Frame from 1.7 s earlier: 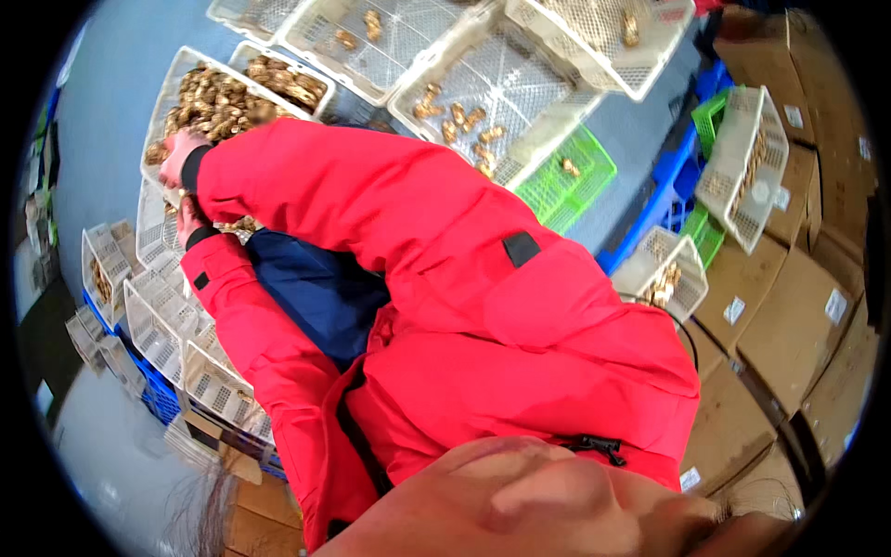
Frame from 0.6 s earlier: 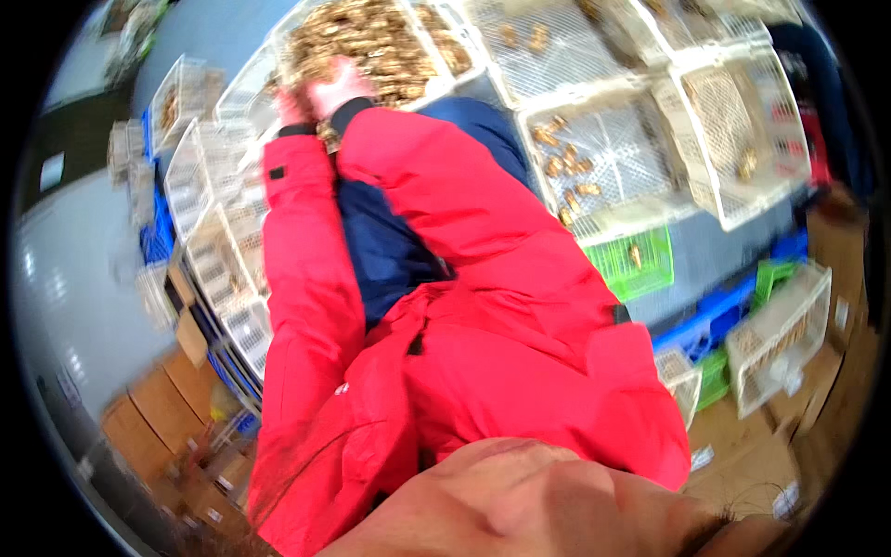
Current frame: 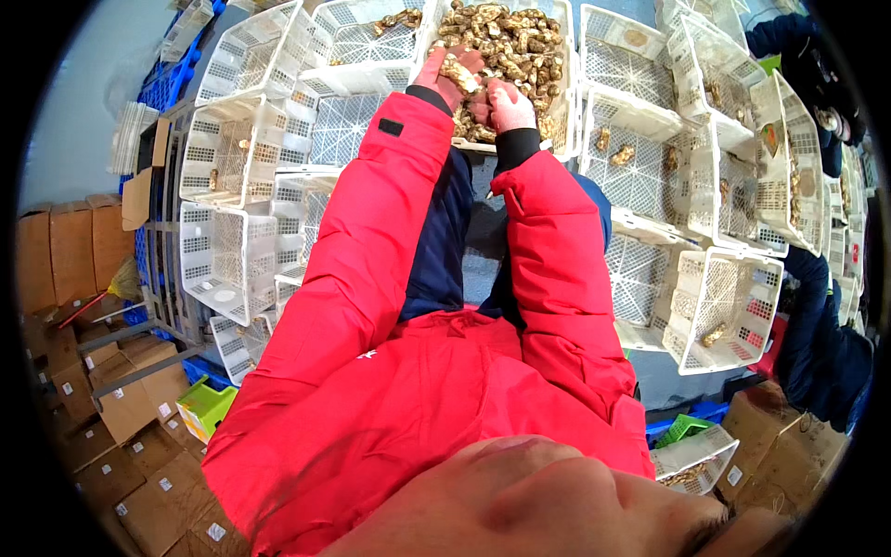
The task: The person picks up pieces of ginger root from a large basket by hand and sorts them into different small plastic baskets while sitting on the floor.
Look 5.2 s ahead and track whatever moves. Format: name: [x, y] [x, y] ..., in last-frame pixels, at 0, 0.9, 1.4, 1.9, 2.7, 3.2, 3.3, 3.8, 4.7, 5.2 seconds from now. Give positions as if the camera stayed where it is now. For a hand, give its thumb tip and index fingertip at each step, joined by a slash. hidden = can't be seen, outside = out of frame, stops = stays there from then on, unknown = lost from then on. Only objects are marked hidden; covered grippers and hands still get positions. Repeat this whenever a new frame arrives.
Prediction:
brown and cream ginger piece: [459, 75] [461, 72] [314, 183] hidden hidden hidden hidden hidden hidden hidden
brown and cream ginger piece: hidden hidden hidden hidden [491, 43] [463, 68] [464, 70] [485, 73] [445, 66] [333, 229]
left hand: [442, 49]/[467, 49] [455, 61]/[468, 63] [304, 172]/[317, 164] [357, 57]/[374, 50] [435, 59]/[441, 59] [454, 61]/[462, 62] [458, 62]/[466, 64] [488, 75]/[496, 74] [437, 50]/[448, 48] [341, 227]/[345, 231]
right hand: [494, 85]/[490, 78] [511, 77]/[509, 71] [482, 92]/[480, 89] [524, 43]/[520, 41] [483, 37]/[486, 38] [506, 50]/[504, 45] [508, 49]/[504, 46] [480, 52]/[479, 40] [455, 66]/[464, 66] [481, 90]/[491, 80]

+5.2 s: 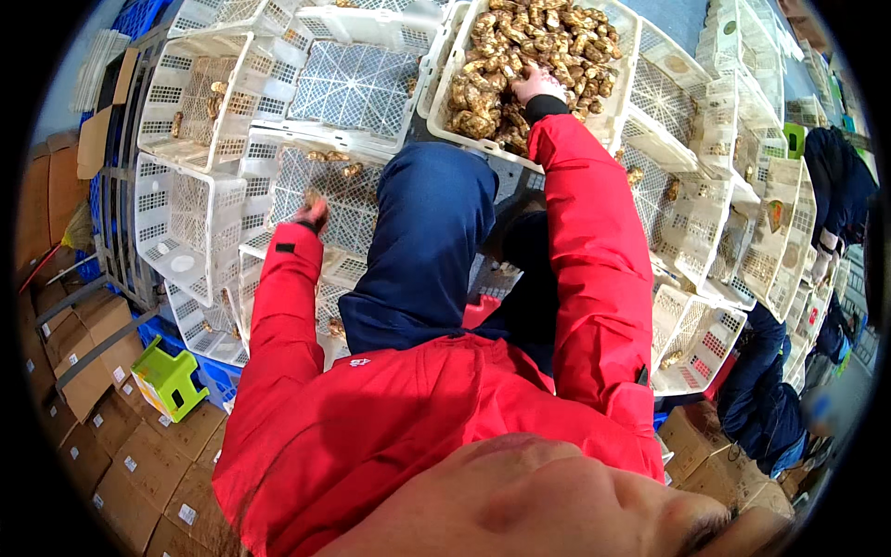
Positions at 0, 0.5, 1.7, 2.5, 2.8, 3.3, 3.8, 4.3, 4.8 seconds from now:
slender pale ginger piece: hidden [534, 62] [582, 56] [519, 60] [536, 56] [543, 58] [533, 56] [472, 79] [418, 68]
left hand: [321, 199]/[324, 202] [399, 52]/[408, 49] [516, 64]/[522, 67] [522, 74]/[527, 63] [525, 66]/[545, 75] [538, 77]/[543, 75] [536, 74]/[534, 71] [453, 60]/[467, 69] [425, 84]/[424, 81]
right hand: [515, 82]/[527, 71] [531, 69]/[538, 63] [571, 59]/[580, 39] [550, 55]/[540, 40] [564, 54]/[550, 37] [560, 57]/[550, 39] [555, 58]/[547, 40] [558, 61]/[547, 52] [550, 60]/[539, 55]

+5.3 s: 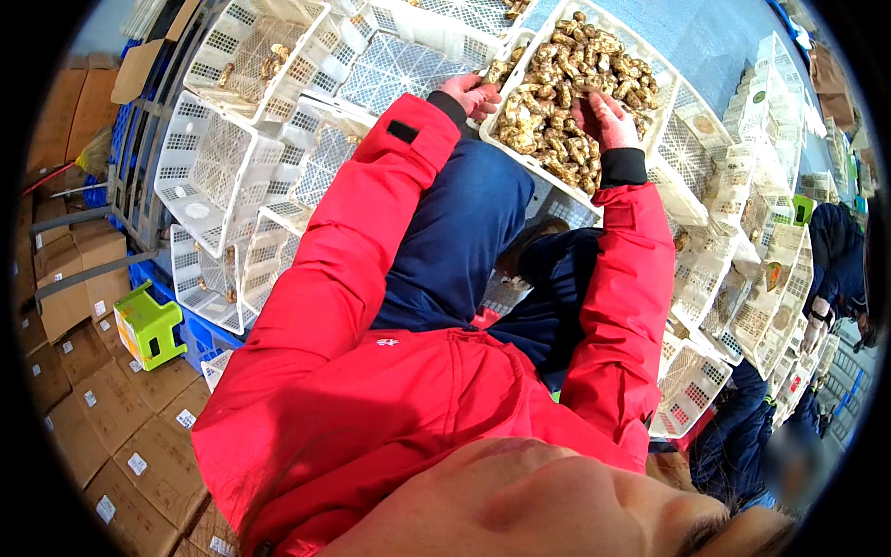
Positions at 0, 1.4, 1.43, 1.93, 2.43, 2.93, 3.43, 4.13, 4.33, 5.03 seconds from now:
thick brown ginger piece: hidden [626, 78] [629, 80] [537, 85] [353, 187] hidden hidden hidden hidden hidden
short tan ginger piece: hidden hidden hidden hidden hidden [585, 92] [568, 101] [462, 69] [415, 115] [454, 63]
left hand: [492, 90]/[494, 87] [582, 74]/[589, 75] [577, 76]/[584, 77] [539, 61]/[546, 62] [371, 178]/[355, 179] [576, 90]/[585, 98] [573, 99]/[578, 101] [482, 63]/[486, 83] [428, 104]/[430, 120] [586, 117]/[590, 116]
right hand: [598, 96]/[589, 89] [627, 90]/[632, 60] [630, 93]/[632, 61] [611, 89]/[617, 75] [547, 121]/[560, 116] [621, 106]/[612, 83] [632, 107]/[618, 87] [597, 125]/[598, 121] [575, 148]/[572, 137] [613, 105]/[602, 90]

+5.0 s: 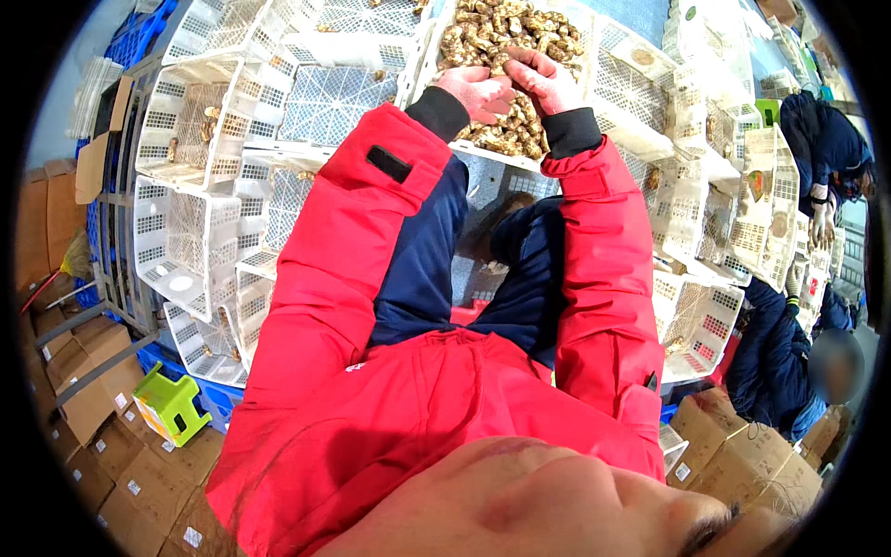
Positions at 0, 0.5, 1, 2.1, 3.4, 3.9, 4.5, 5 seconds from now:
elongated cream ginger piece: [498, 65] [497, 74] [487, 66] [384, 80] [315, 143] stops
mottled cream ginger piece: hidden hidden hidden hidden [472, 76] [449, 77] [453, 81] [456, 81]
left hand: [501, 86]/[507, 83] [483, 65]/[517, 86] [480, 68]/[495, 86] [382, 97]/[373, 78] [459, 76]/[474, 69] [443, 88]/[452, 81] [459, 99]/[449, 67] [445, 96]/[443, 80]
right hand: [522, 65]/[510, 54] [524, 64]/[502, 53] [537, 52]/[524, 47] [519, 110]/[518, 107] [485, 91]/[481, 49] [538, 58]/[524, 56] [475, 80]/[475, 56] [500, 69]/[491, 57]

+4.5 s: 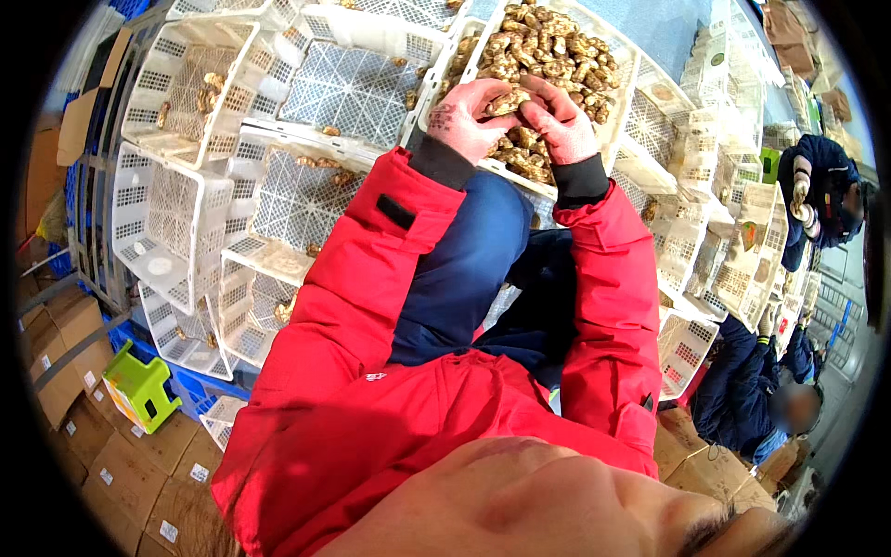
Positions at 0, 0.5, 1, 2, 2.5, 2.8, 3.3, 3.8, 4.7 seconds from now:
mottled cream ginger piece: [507, 102] [508, 102] [429, 95] [397, 155] [436, 135] [434, 130] [430, 134] [398, 147] [434, 130]
small brown ginger piece: hidden hidden hidden [541, 112] [534, 87] [517, 94] [498, 104] [402, 123] [415, 95]
left hand: [510, 122]/[506, 86] [495, 115]/[493, 96] [414, 105]/[436, 112] [397, 163]/[394, 139] [421, 118]/[439, 104] [424, 93]/[453, 101] [419, 97]/[450, 103] [388, 119]/[402, 112] [436, 105]/[448, 102]
right hand: [533, 107]/[532, 79] [557, 101]/[547, 83] [555, 142]/[550, 132] [553, 118]/[552, 117] [540, 90]/[531, 67] [517, 102]/[507, 82] [495, 114]/[488, 93] [547, 101]/[544, 93] [539, 119]/[539, 113]

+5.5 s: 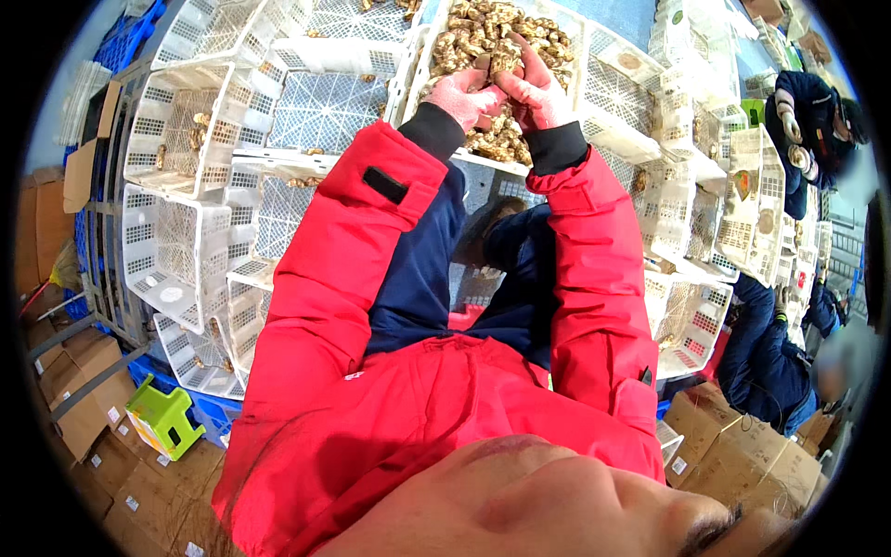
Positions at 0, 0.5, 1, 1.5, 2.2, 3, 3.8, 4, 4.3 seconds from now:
stubby mottled ginger piece: [504, 60] [528, 62] [610, 256] hidden hidden hidden hidden hidden hidden
tan ginger piece: hidden hidden hidden [543, 121] [492, 77] hidden hidden hidden hidden
left hand: [499, 90]/[503, 80] [515, 97]/[506, 73] [479, 73]/[483, 70] [493, 83]/[503, 86] [498, 80]/[495, 71] [414, 74]/[425, 83] [515, 74]/[535, 97] [516, 68]/[542, 99] [518, 77]/[539, 100]
right hand: [509, 77]/[511, 39] [530, 84]/[530, 44] [604, 250]/[609, 238] [526, 131]/[538, 122] [517, 105]/[518, 70] [546, 65]/[549, 51] [537, 94]/[535, 57] [544, 92]/[534, 55] [543, 87]/[536, 55]

